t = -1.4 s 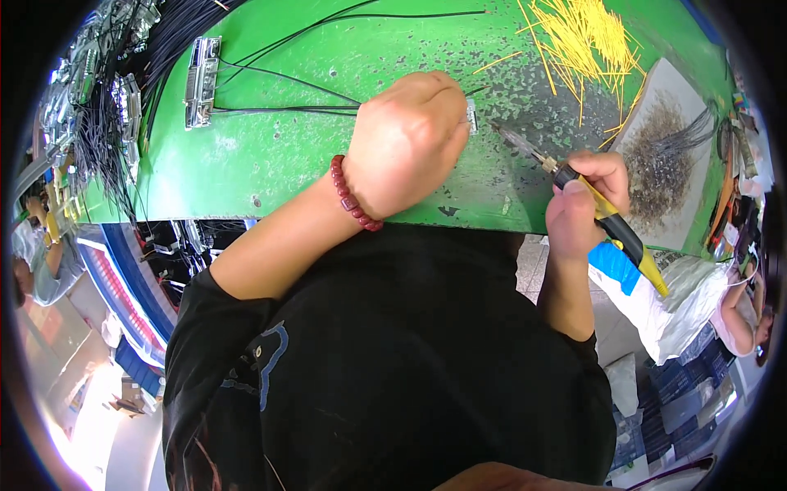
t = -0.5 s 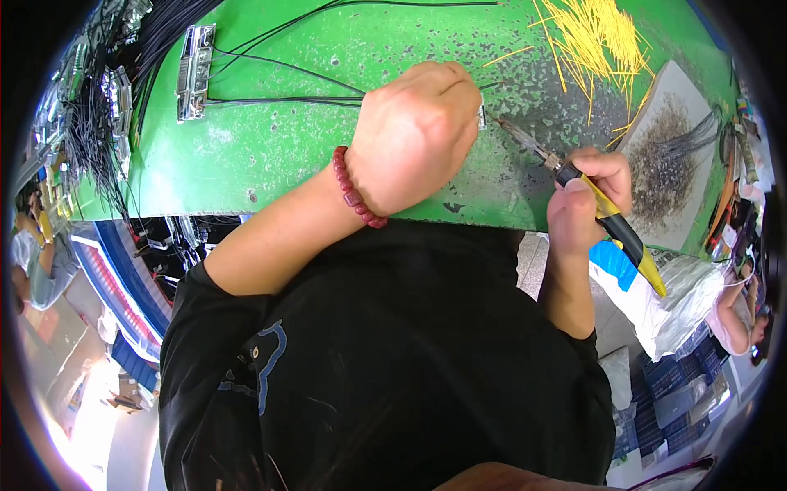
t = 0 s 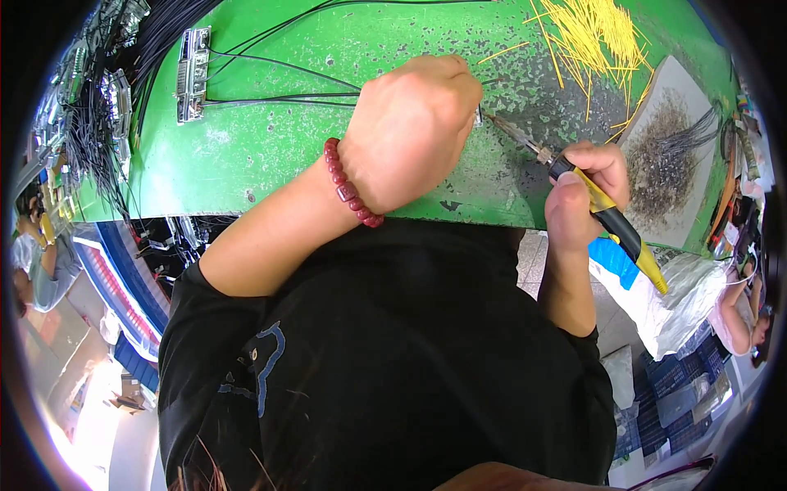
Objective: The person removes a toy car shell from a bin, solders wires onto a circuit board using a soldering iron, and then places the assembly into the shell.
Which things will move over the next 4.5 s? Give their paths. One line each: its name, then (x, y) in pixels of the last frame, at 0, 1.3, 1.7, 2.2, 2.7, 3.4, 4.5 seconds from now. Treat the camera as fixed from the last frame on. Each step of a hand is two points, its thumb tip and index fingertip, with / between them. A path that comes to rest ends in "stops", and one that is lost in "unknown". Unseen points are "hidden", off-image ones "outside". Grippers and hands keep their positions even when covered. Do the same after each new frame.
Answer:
yellow and black soldering iron: (592, 196) (552, 119) (548, 145) (553, 142) (594, 174) (592, 194) (656, 251)
left hand: (463, 107)/(459, 106) (464, 108)/(458, 105) (470, 108)/(462, 100) (467, 108)/(461, 101) (458, 100)/(454, 98) (459, 95)/(448, 98) (449, 97)/(444, 98)
right hand: (563, 175)/(575, 159) (517, 82)/(518, 42) (503, 110)/(519, 68) (496, 104)/(518, 62) (563, 133)/(563, 87) (552, 166)/(567, 150) (651, 228)/(656, 221)

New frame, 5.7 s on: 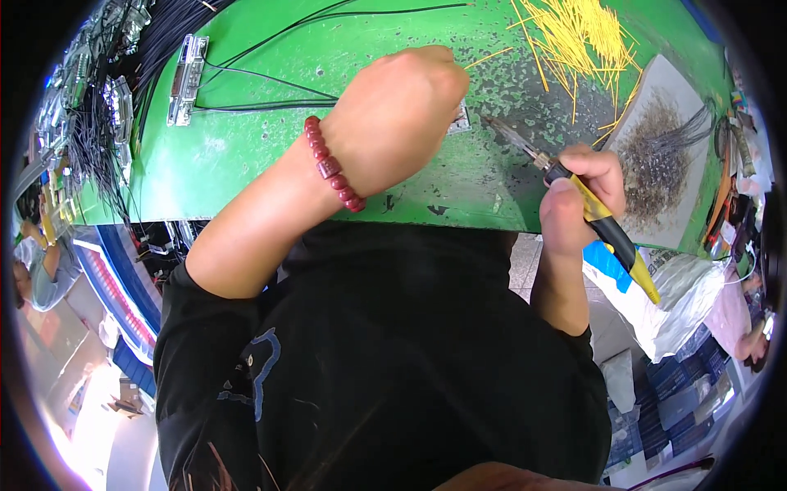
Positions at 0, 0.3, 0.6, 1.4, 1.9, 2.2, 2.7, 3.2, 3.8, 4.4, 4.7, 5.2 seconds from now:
yellow and black soldering iron: (587, 204) (583, 196) (579, 194) (586, 199) (593, 200) (593, 202) (595, 202) (540, 136) (556, 170) (552, 177) (553, 185) (557, 163)
left hand: (447, 99)/(437, 98) (453, 99)/(437, 96) (457, 102)/(443, 97) (456, 102)/(440, 97) (447, 93)/(435, 89) outside (439, 10)/(425, 1) (430, 96)/(425, 86) (435, 117)/(440, 107) (441, 115)/(434, 113) (440, 114)/(437, 110) (436, 131)/(432, 131)
right hand: (557, 180)/(568, 163) (547, 171)/(561, 155) (547, 170)/(560, 152) (560, 177)/(573, 161) (570, 176)/(591, 160) (573, 179)/(589, 163) (576, 164)/(589, 140) (489, 93)/(515, 60) (488, 120)/(530, 88) (485, 124)/(530, 92) (490, 132)/(537, 100) (501, 125)/(503, 96)

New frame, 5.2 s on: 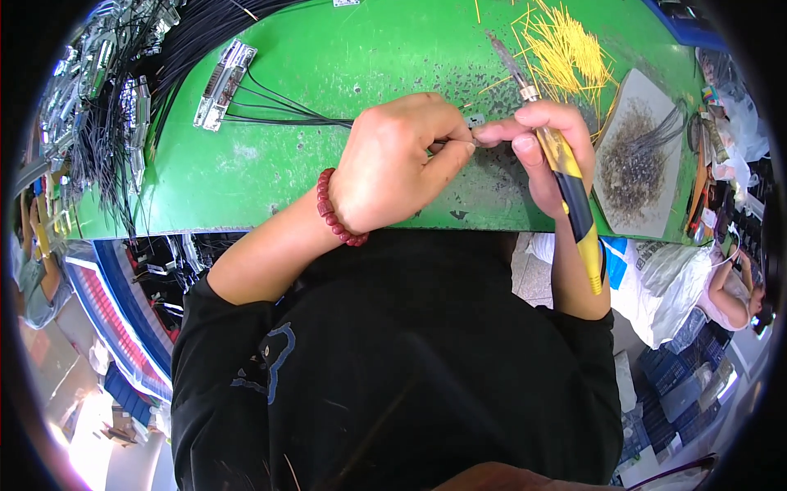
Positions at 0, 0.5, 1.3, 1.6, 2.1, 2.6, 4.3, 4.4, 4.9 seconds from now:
yellow and black soldering iron: (561, 164) (511, 147) (501, 157) (589, 195) (637, 251) (642, 243) (568, 219) stops
chrome toy car part with black wires: (224, 85) (226, 81) (230, 82) (229, 85) (236, 80) (240, 80) (236, 85) stops
left hand: (462, 144)/(460, 143) (453, 157)/(452, 150) (463, 143)/(463, 136) (461, 140)/(461, 138) (454, 141)/(457, 135) (450, 141)/(449, 137) (457, 134)/(461, 128) stops
right hand: (517, 137)/(518, 115) (490, 140)/(467, 124) (476, 153)/(472, 123) (567, 162)/(574, 130) (632, 228)/(637, 217) (632, 212)/(639, 208) (540, 200)/(557, 188) stops

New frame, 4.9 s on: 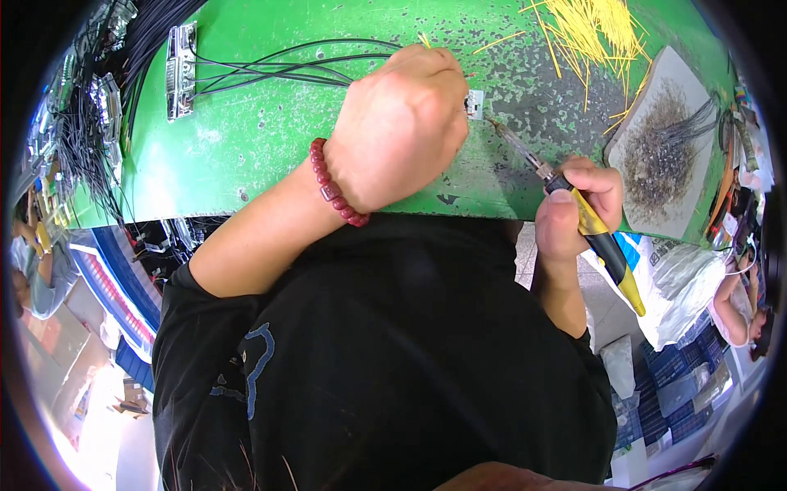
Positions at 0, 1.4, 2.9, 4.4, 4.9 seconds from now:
yellow and black soldering iron: (583, 216) (578, 203) (558, 156) (535, 144) (611, 209)
right hand: (550, 196)/(573, 176) (542, 177)/(561, 165) (506, 108)/(533, 77) (490, 101)/(500, 67) (619, 195)/(584, 127)

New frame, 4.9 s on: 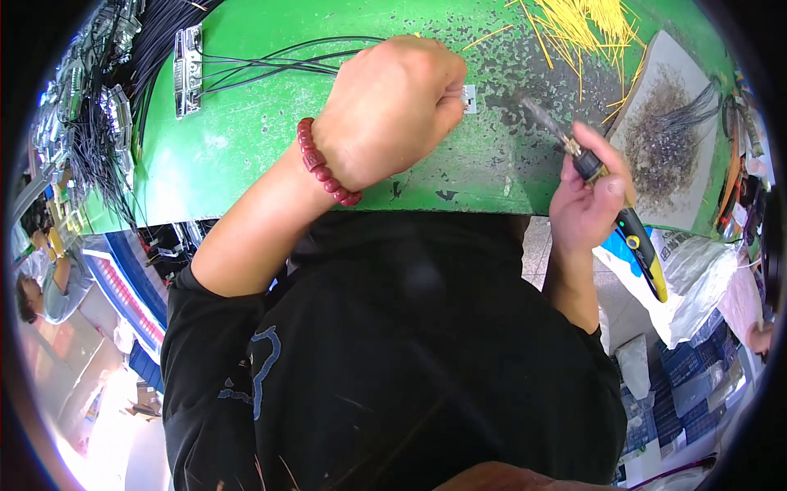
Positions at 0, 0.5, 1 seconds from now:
yellow and black soldering iron: (610, 196) (585, 198) (581, 196)
right hand: (617, 181)/(579, 116) (547, 168)/(565, 153) (537, 166)/(557, 152)

